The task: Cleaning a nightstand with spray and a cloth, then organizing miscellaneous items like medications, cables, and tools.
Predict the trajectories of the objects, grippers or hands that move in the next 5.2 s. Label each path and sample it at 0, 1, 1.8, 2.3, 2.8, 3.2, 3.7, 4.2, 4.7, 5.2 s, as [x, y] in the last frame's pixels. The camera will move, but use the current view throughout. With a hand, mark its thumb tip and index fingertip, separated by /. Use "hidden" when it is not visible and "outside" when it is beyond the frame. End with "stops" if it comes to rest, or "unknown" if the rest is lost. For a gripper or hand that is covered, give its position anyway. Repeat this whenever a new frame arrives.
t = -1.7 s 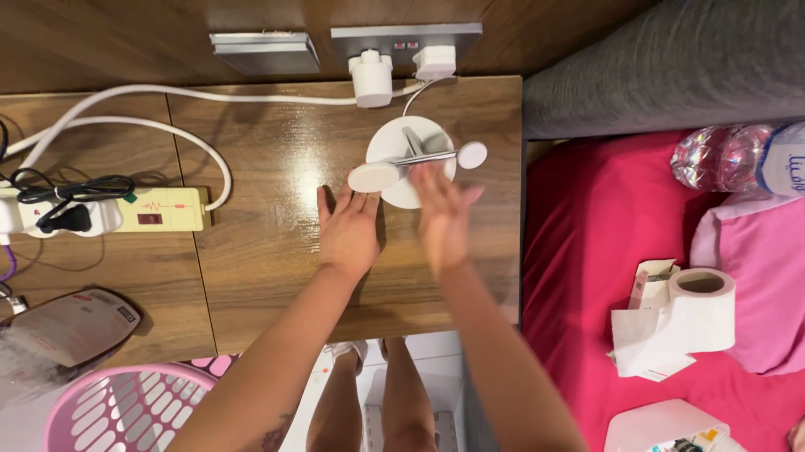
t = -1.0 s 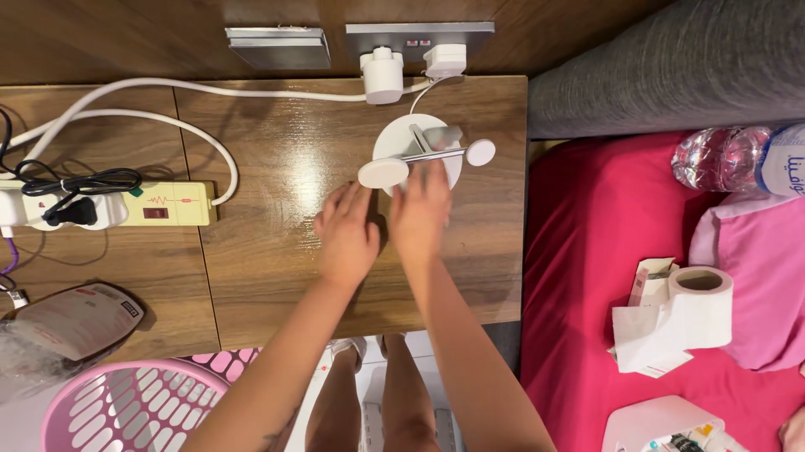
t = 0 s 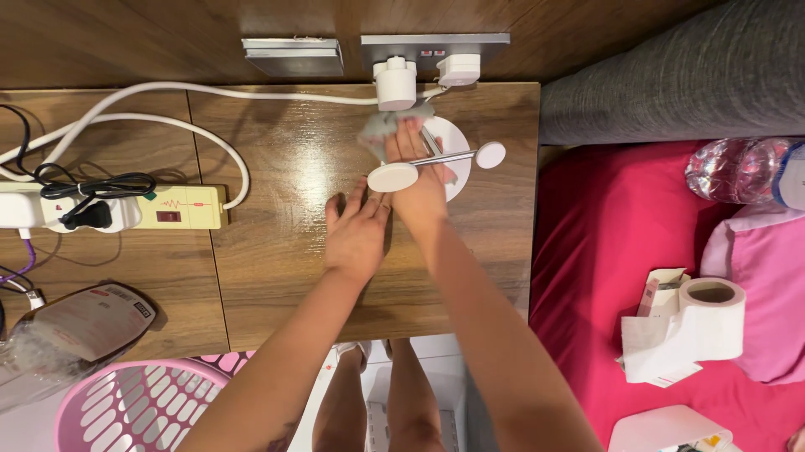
gray and pink cloth: [392, 128] [434, 201] [361, 344] [375, 303] [417, 270] [443, 148] [413, 187] [460, 169] [478, 206] [501, 177]
white charging stand: [433, 158] [433, 158] [433, 158] [433, 158] [433, 158] [433, 158] [433, 158] [422, 158] [462, 158] [480, 135]
left hand: [380, 226]/[383, 200] [373, 238]/[381, 200] [351, 296]/[359, 291] [329, 311]/[336, 299] [391, 277]/[376, 242] [396, 210]/[393, 178] [359, 209]/[367, 175] [396, 210]/[375, 169] [438, 203]/[416, 146] [458, 181]/[443, 149]
right hand: [395, 171]/[396, 136] [414, 222]/[403, 194] [380, 343]/[379, 328] [388, 314]/[385, 305] [445, 268]/[451, 259] [438, 164]/[442, 131] [411, 214]/[393, 199] [457, 199]/[449, 158] [473, 213]/[488, 180] [490, 180]/[504, 152]

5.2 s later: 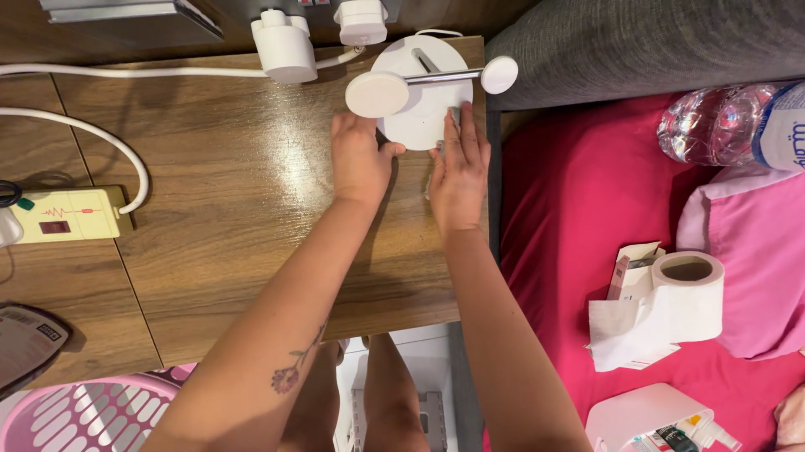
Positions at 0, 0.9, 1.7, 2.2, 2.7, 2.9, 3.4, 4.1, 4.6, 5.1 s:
gray and pink cloth: [449, 141] [435, 239] [371, 294] [250, 246] [127, 343] [109, 407] hidden outside outside hidden
left hand: [401, 149]/[380, 111] [203, 320]/[191, 274] [157, 401]/[128, 366] [121, 439]/[89, 405] [118, 439]/[90, 406] outside/[59, 446] unknown
right hand: [437, 145]/[449, 110] [438, 248]/[426, 208] [356, 298]/[377, 268] [258, 241]/[244, 207] [143, 348]/[97, 348] [135, 415]/[89, 425] unknown

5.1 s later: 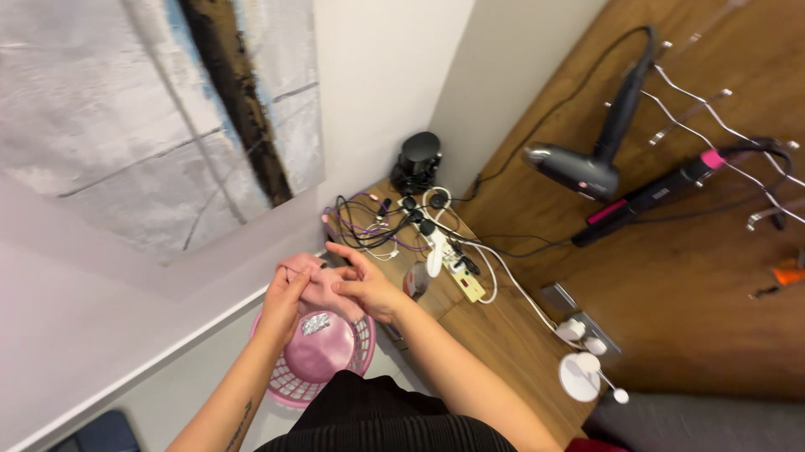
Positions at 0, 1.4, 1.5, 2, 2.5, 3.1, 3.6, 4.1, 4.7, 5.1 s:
gray and pink cloth: [321, 284] [506, 366] [518, 374] outside outside hidden hidden [484, 323] [485, 320] [485, 316]
plastic tray of medicines: outside outside outside outside outside outside [507, 377] [516, 312] stops
small orange bottle with white cap: hidden outside outside outside outside outside outside outside [521, 299] [526, 291]
left hand: [303, 268]/[307, 260] [509, 355]/[496, 352] [533, 367]/[522, 378] outside outside outside [485, 370]/[479, 367] [495, 304]/[491, 303] [490, 310]/[485, 308] [490, 310]/[485, 307]
right hand: [336, 283]/[331, 246] [520, 369]/[524, 381] [521, 376]/[524, 382] outside outside outside [511, 415]/[516, 408] [518, 341]/[522, 337] [499, 308]/[498, 305] [506, 308]/[509, 300]

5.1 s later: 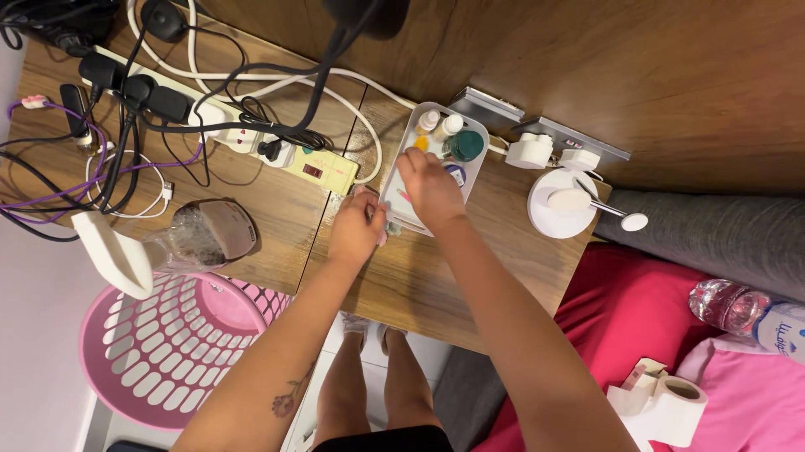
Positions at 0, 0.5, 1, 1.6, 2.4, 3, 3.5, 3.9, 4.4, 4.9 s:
gray and pink cloth: [380, 221] [376, 216] [373, 222] [371, 224] [375, 225] [378, 231] [480, 321] [569, 377] [624, 434] [476, 363]
small white bottle with teal label: outside outside [412, 164] [406, 153] stops
blue-capped bottle: [454, 176] [454, 176] [454, 176] [454, 176] [444, 169] [410, 180] [397, 177] stops
toilet paper roll: [674, 408] [674, 408] [674, 408] [674, 408] [674, 408] [674, 408] [674, 408] [676, 409] [647, 388] [507, 338]
left hand: [383, 207]/[375, 205] [381, 216]/[375, 209] [379, 233]/[374, 219] [379, 234]/[375, 221] [383, 235]/[378, 221] [379, 254]/[377, 234] [453, 333]/[464, 324] [561, 378]/[571, 381] [636, 450]/[634, 404] [515, 345]/[507, 320]
right hand: [406, 189]/[404, 171] [422, 144]/[426, 117] [402, 184]/[405, 173] [410, 181]/[406, 165] [442, 190]/[438, 159] [409, 203]/[421, 171] [517, 315]/[517, 310] [660, 426]/[695, 424] [640, 404]/[678, 409] [560, 363]/[572, 300]

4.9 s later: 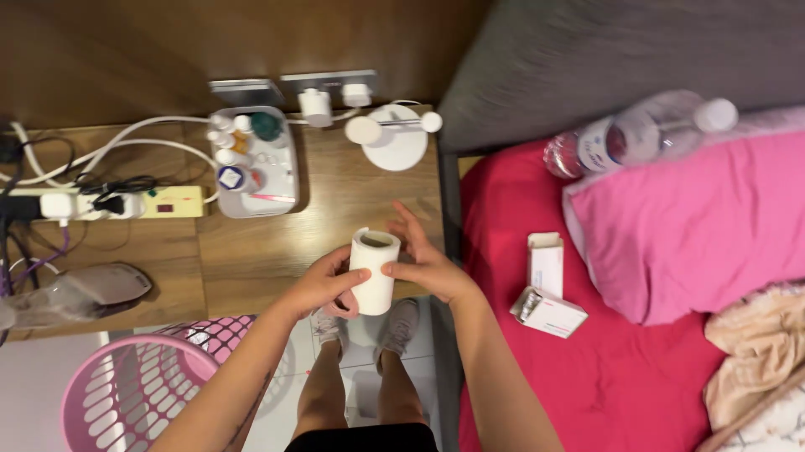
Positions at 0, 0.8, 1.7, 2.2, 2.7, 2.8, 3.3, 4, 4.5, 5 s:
gray and pink cloth: [343, 301] [305, 273] [484, 306] hidden hidden hidden hidden [533, 283] [385, 317] [268, 367]
toilet paper roll: [374, 270] [307, 137] [322, 149] stops
white medicine boxes: [547, 295] [547, 295] [542, 262] [521, 280] [364, 226] [357, 207] [353, 200] [353, 222] stops
clear water bottle: [635, 136] [635, 136] [635, 136] [635, 136] [635, 136] [635, 136] [635, 136] [589, 170] [491, 243] [308, 258]
left hand: [365, 270]/[369, 255] [312, 283]/[309, 267] [496, 311]/[490, 305] [504, 274]/[504, 250] [300, 276]/[298, 274] [286, 296]/[283, 289] [298, 302]/[299, 292] [536, 271]/[535, 260] [393, 305]/[390, 297] [266, 344]/[258, 329]
right hand: [387, 264]/[394, 209] [305, 171]/[320, 122] [538, 293]/[572, 261] [517, 280]/[516, 276] [365, 223]/[363, 227] [358, 202]/[359, 205] [359, 200]/[358, 212] [645, 176]/[684, 138] [527, 270]/[535, 242] [306, 281]/[292, 264]

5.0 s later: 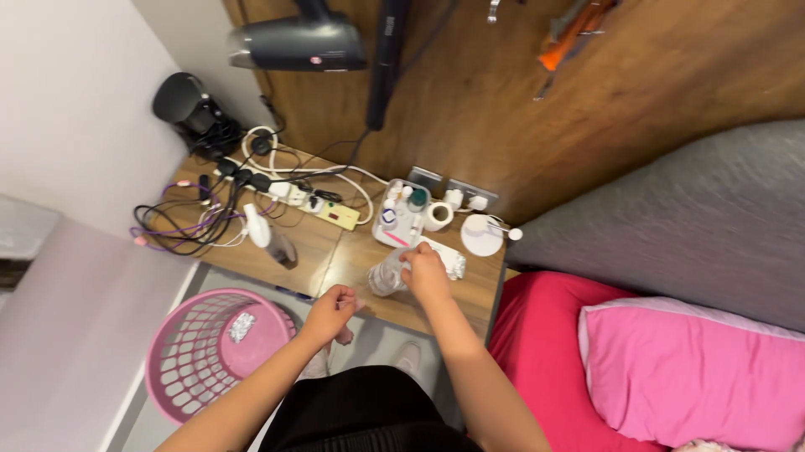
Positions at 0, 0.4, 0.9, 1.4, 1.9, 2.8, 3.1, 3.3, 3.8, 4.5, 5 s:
gray and pink cloth: [348, 320] [285, 310] [230, 335] [203, 389] [186, 410] [276, 292] [315, 286] [356, 287] [414, 299] [397, 302] [370, 249]
clear water bottle: [394, 271] [372, 256] [446, 265] stops
pink plastic basket: [224, 354] [224, 354] [224, 354] [188, 384] outside hidden hidden hidden hidden hidden hidden
clear spray bottle with white trigger: [272, 239] [272, 239] [272, 239] [272, 239] [272, 239] [308, 268] [370, 301] [401, 309] [485, 296] [499, 307] [499, 307]
left hand: [357, 303]/[353, 295] [291, 305]/[290, 300] [222, 324]/[222, 317] [194, 392]/[195, 393] [187, 408]/[188, 410] [267, 295]/[273, 285] [307, 288]/[314, 284] [341, 284]/[351, 280] [400, 302]/[407, 297] [382, 331]/[394, 313] [252, 256]/[256, 243]
right hand: [404, 272]/[402, 259] [369, 255]/[365, 233] [226, 324]/[227, 321] [256, 333]/[254, 316] [210, 402]/[202, 392] [293, 271]/[311, 255] [358, 301]/[374, 296] [398, 305]/[415, 303] [483, 293]/[496, 296] [402, 313]/[390, 312] [368, 257]/[379, 252]

